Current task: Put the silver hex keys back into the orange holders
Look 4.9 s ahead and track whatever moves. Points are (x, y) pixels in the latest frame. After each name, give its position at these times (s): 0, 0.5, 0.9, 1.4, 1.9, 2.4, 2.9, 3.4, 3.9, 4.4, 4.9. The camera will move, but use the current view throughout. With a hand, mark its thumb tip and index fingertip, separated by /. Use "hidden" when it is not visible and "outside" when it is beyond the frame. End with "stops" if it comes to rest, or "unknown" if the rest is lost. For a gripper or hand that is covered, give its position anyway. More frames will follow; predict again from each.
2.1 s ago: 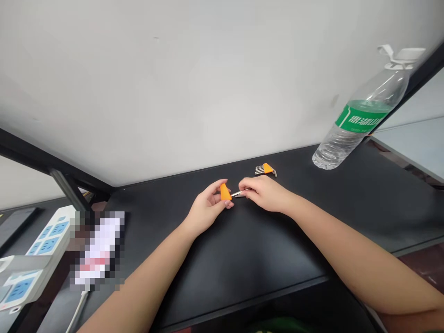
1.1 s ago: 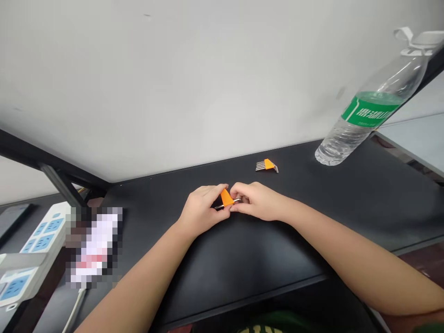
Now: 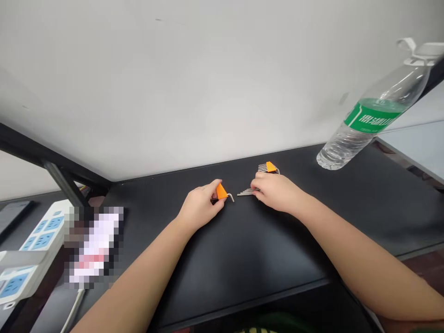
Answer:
orange hex key holder: (221, 192) (223, 194) (225, 197) (226, 198) (224, 197) (224, 196) (227, 199) stops
large silver hex key: (230, 196) (231, 199) (234, 203) (235, 204) (234, 201) (234, 202) (237, 204) stops
silver hex key: hidden (244, 195) (236, 200) (237, 196) (234, 194) (233, 194) (233, 199) (233, 198) hidden hidden hidden
silver hex key: hidden hidden hidden hidden hidden hidden hidden (248, 194) (236, 194) (235, 196) (233, 199)
left hand: (222, 199)/(223, 183) (224, 201)/(226, 188) (226, 204)/(230, 190) (227, 205)/(230, 193) (229, 203)/(227, 189) (229, 203)/(227, 189) (230, 204)/(229, 190) (229, 203)/(229, 188) (229, 204)/(229, 189) (230, 206)/(231, 193) (231, 206)/(231, 192)
right hand: (255, 191)/(257, 195) (256, 196)/(258, 200) (251, 200)/(248, 203) (249, 194)/(246, 201) (247, 189)/(238, 197) (242, 192)/(235, 193) (242, 193)/(239, 198) (257, 194)/(258, 198) (249, 193)/(244, 198) (249, 194)/(241, 202) (252, 193)/(246, 193)

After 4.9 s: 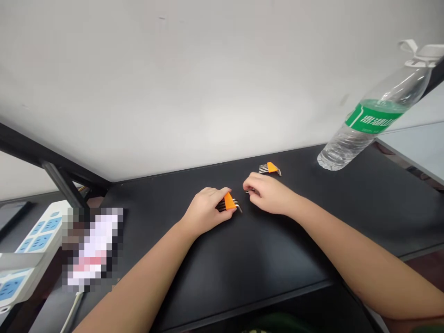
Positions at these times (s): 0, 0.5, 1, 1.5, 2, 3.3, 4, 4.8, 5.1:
silver hex key: hidden (252, 196) (237, 197) (236, 198) (237, 200) hidden hidden hidden hidden
right hand: (254, 194)/(248, 194) (261, 197)/(261, 200) (248, 196)/(242, 201) (252, 196)/(243, 203) (244, 197)/(240, 202) (251, 196)/(248, 200) (251, 197)/(245, 205) (265, 189)/(266, 193) (264, 188)/(264, 192)

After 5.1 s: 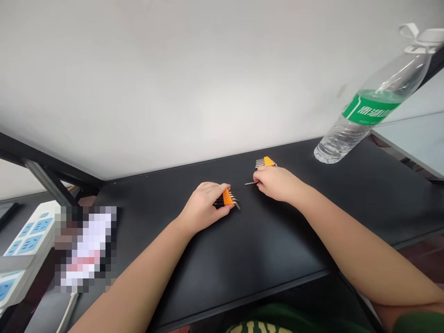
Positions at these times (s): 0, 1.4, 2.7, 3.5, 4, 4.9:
orange hex key holder: (228, 197) (227, 200) (227, 200) (227, 199) (228, 202) (230, 207)
large silver hex key: (237, 204) (237, 207) (237, 207) (237, 206) (238, 208) (242, 215)
small silver hex key: (250, 183) (234, 191) (234, 191) (233, 190) (233, 192) (232, 198)
left hand: (230, 204)/(231, 188) (230, 207)/(231, 190) (230, 206)/(231, 190) (230, 206)/(231, 190) (231, 208)/(232, 191) (235, 212)/(236, 197)
right hand: (261, 183)/(261, 187) (246, 190)/(245, 198) (246, 189)/(241, 198) (248, 188)/(240, 196) (248, 190)/(239, 198) (227, 198)/(236, 199)

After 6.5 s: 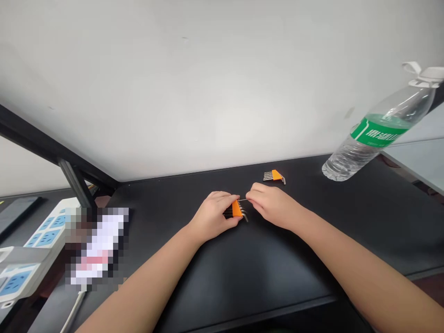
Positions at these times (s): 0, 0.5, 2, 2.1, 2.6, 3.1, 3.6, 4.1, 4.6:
orange hex key holder: (237, 209) (239, 211) (222, 186) stops
orange hex key holder: (276, 175) (276, 175) (243, 196) (239, 197) (234, 201) (235, 200) (232, 197) (233, 201) (234, 201)
bunch of large silver hex keys: hidden hidden hidden hidden (239, 205) (241, 200) (239, 191) (240, 197) (243, 196)
left hand: (238, 216)/(242, 198) (238, 216)/(242, 204) (240, 212)/(235, 189) (241, 212)/(234, 193) (236, 209)/(235, 191) (238, 209)/(236, 196) (235, 204)/(227, 203) (236, 208)/(231, 204) (236, 208)/(227, 209)
right hand: (254, 200)/(253, 208) (250, 205)/(250, 215) (253, 196)/(254, 199) (250, 199)/(252, 203) (240, 209)/(243, 206) (240, 199)/(247, 207) (241, 190)/(244, 198) (242, 199)/(239, 194) (246, 191)/(247, 191)

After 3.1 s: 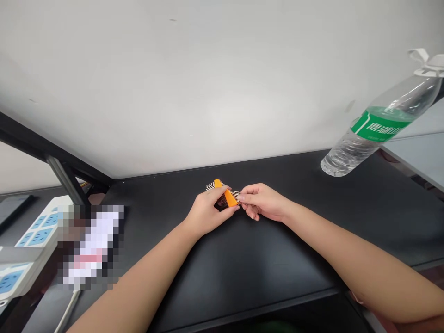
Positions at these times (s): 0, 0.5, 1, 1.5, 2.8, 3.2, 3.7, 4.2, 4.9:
orange hex key holder: (230, 198) (228, 194) (229, 198) (230, 199) (227, 194) (227, 196) (234, 203) stops
bunch of large silver hex keys: (237, 197) (235, 189) (237, 195) (240, 193) (245, 196) (247, 194) hidden hidden hidden
left hand: (235, 206)/(232, 194) (232, 201)/(224, 200) (232, 205)/(227, 202) (233, 206)/(223, 206) (231, 202)/(225, 200) (231, 202)/(225, 201) (238, 210)/(235, 199) (239, 212)/(239, 200) (236, 210)/(233, 204)
right hand: (236, 197)/(243, 205) (237, 187)/(240, 195) (238, 197)/(236, 191) (242, 189)/(244, 188) (252, 188)/(253, 191) (253, 195)/(252, 193) (242, 200)/(236, 195) (237, 200)/(242, 207) (239, 196)/(246, 207)

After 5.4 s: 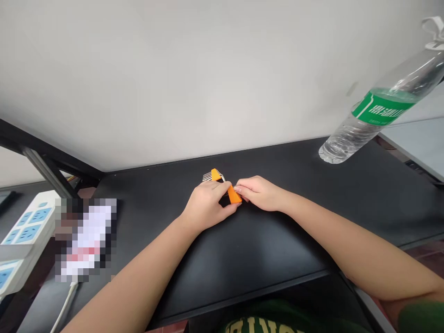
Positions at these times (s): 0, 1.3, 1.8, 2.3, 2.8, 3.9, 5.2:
orange hex key holder: (234, 195) (233, 194) (232, 192) (232, 192) (228, 189) stops
bunch of small silver hex keys: hidden (238, 186) (237, 184) (235, 183) (246, 178) (248, 179) (245, 185)
right hand: (236, 188)/(247, 199) (233, 189)/(233, 188) (236, 191)/(235, 185) (237, 181)/(239, 181) (250, 173)/(254, 176) (260, 178)/(259, 180) (253, 190)/(250, 189)

